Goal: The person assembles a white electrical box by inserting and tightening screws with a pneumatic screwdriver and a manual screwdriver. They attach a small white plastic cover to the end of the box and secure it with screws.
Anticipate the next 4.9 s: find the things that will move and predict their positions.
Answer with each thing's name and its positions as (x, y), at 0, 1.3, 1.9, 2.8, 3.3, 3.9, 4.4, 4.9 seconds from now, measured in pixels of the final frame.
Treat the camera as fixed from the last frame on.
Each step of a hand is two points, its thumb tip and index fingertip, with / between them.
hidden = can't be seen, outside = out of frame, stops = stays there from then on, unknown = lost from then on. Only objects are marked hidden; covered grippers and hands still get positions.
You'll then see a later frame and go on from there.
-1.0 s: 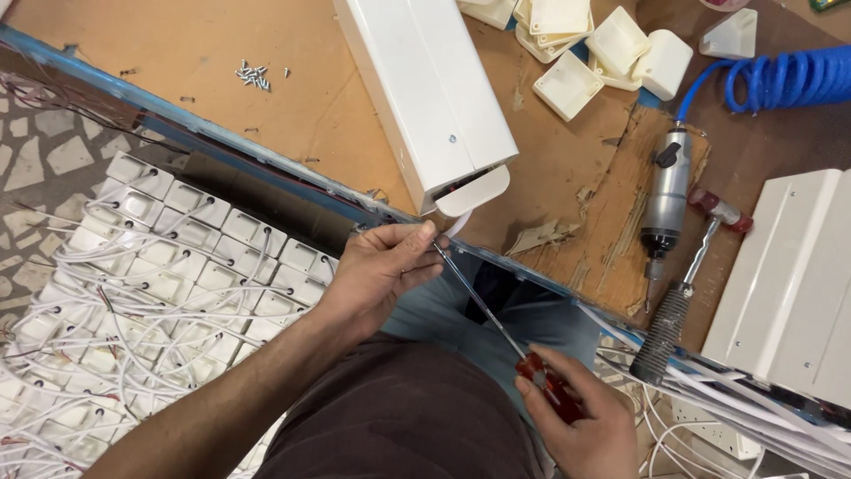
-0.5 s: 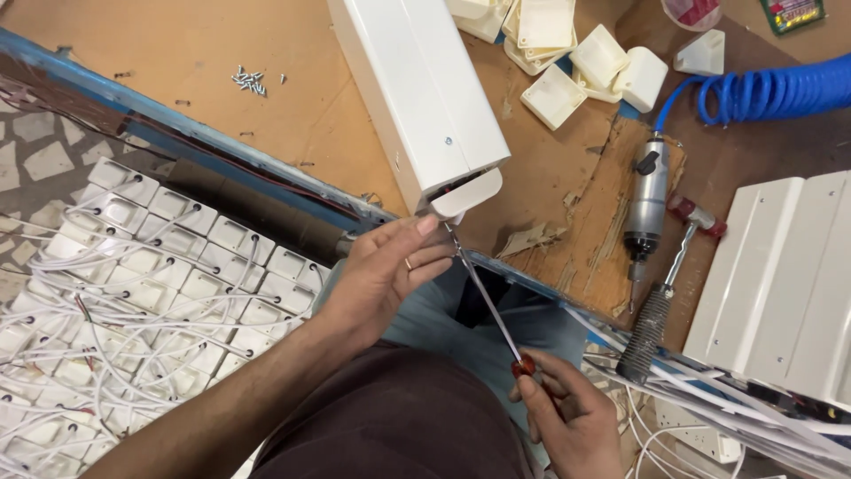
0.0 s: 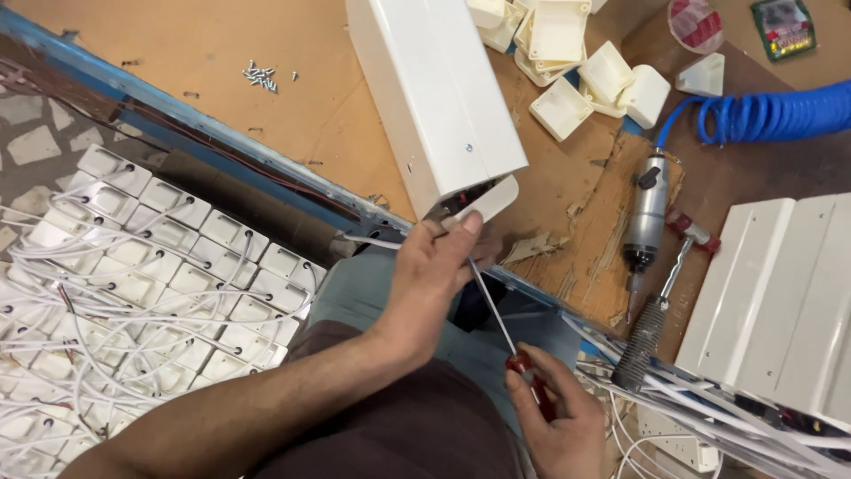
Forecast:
left hand: (467, 220)/(475, 226) (463, 223)/(460, 222) (462, 225)/(460, 225) (454, 250)/(477, 260) (465, 256)/(473, 265) (470, 259)/(478, 270) (468, 255)/(477, 269) (477, 294)/(468, 291)
right hand: (511, 378)/(524, 347) (508, 376)/(519, 350) (505, 368)/(522, 339) (508, 375)/(497, 357) (520, 391)/(516, 369) (537, 378)/(506, 381) (536, 367)/(502, 374) (519, 380)/(505, 369)

